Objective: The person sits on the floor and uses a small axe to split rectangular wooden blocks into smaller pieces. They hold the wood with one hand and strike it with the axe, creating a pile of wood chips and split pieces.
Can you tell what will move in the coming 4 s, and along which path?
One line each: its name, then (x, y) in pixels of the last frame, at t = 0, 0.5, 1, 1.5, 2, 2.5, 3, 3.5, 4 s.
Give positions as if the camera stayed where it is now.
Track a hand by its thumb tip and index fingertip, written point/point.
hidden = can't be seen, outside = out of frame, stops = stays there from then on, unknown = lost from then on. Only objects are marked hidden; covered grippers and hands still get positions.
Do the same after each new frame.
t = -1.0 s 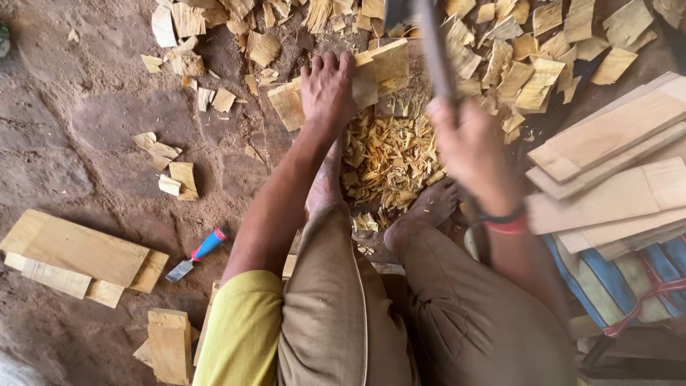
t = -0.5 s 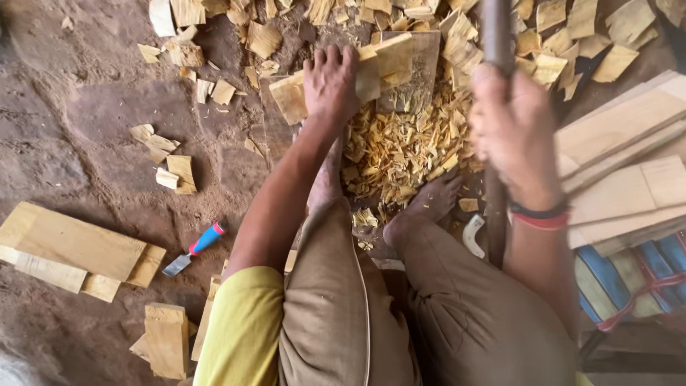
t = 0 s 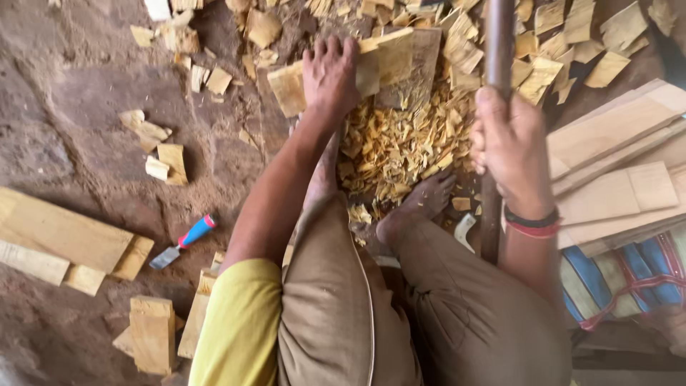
small axe with wooden handle: (497, 70) (443, 93) (421, 112) (453, 104) (448, 103) (445, 103) (445, 103) (446, 95) (445, 94)
notched rectangular wooden block: (343, 72) (341, 71) (340, 73) (336, 68) (338, 34) (334, 34) (339, 85) (316, 111) (317, 107)
left hand: (343, 85)/(348, 43) (342, 81)/(349, 40) (341, 89)/(348, 41) (336, 96)/(348, 30) (325, 40)/(322, 36) (330, 43)/(333, 14) (328, 89)/(322, 74) (307, 77)/(334, 81) (310, 69)/(333, 89)
right hand: (483, 100)/(477, 123) (440, 132)/(442, 149) (418, 142)/(419, 153) (446, 134)/(446, 151) (441, 138)/(438, 154) (438, 137)/(436, 153) (437, 134)/(434, 153) (439, 125)/(433, 144) (439, 126)/(435, 144)

